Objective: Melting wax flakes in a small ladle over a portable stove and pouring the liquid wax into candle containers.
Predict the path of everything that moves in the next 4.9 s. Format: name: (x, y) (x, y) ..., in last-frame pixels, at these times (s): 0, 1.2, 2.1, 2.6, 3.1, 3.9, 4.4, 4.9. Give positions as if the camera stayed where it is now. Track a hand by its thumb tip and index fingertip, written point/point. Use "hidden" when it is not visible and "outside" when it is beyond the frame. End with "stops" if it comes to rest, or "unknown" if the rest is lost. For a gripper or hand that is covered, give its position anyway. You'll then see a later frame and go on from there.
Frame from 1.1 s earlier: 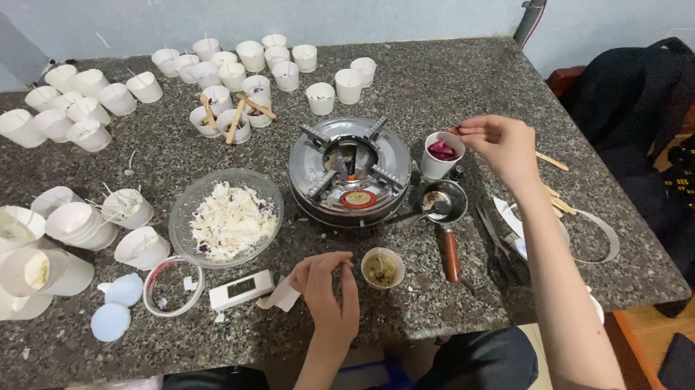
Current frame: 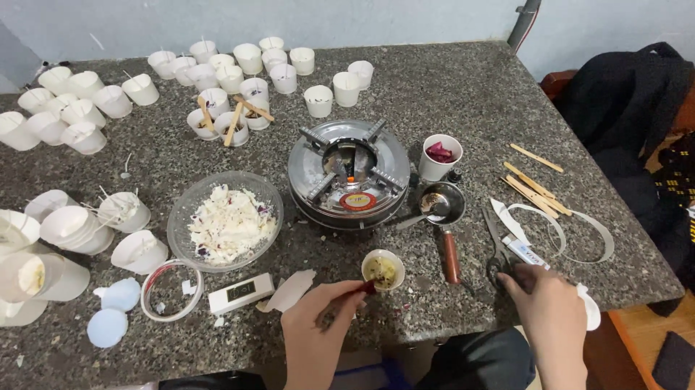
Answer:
black scissors: (497, 249) (415, 360) (393, 328) stops
left hand: (356, 295)/(361, 282) (367, 281)/(373, 272) (366, 281)/(369, 269) (370, 286)/(373, 279) (369, 284)/(373, 281) (371, 285)/(374, 283) (366, 282)/(370, 277) (373, 285)/(376, 283)
right hand: (499, 277)/(517, 275) (401, 357)/(416, 363) (384, 335)/(419, 349) (383, 342)/(420, 356) (384, 355)/(417, 363) (382, 352)/(417, 363) (387, 342)/(425, 357) (384, 343)/(421, 357)

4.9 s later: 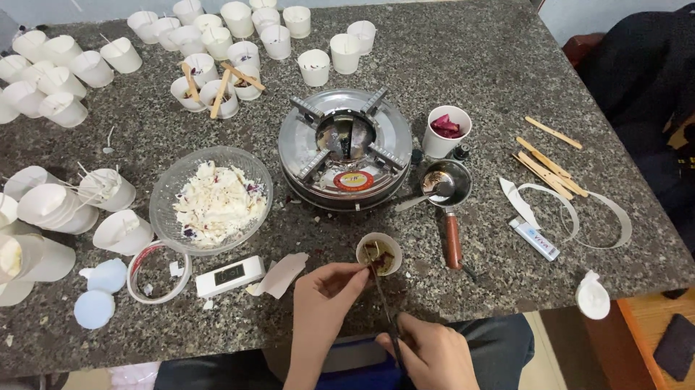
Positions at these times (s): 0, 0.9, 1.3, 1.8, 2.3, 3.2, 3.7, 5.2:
black scissors: (389, 319) (390, 319) (391, 318) (391, 316) (389, 315) (481, 286) (527, 242) (499, 232)
paper cup with melted wax and wick: (379, 255) (379, 255) (379, 255) (379, 255) (379, 255) (379, 255) (374, 256) (177, 119)
left hand: (366, 273)/(369, 270) (365, 271)/(367, 266) (362, 270)/(364, 266) (367, 270)/(371, 268) (366, 271)/(360, 268) (369, 271)/(360, 249) (397, 272)/(353, 229) (185, 120)/(131, 93)
right hand: (378, 330)/(416, 345) (379, 329)/(418, 346) (382, 331)/(414, 355) (382, 330)/(420, 345) (379, 333)/(420, 348) (472, 311)/(463, 333) (510, 267)/(533, 279) (523, 293)/(546, 277)

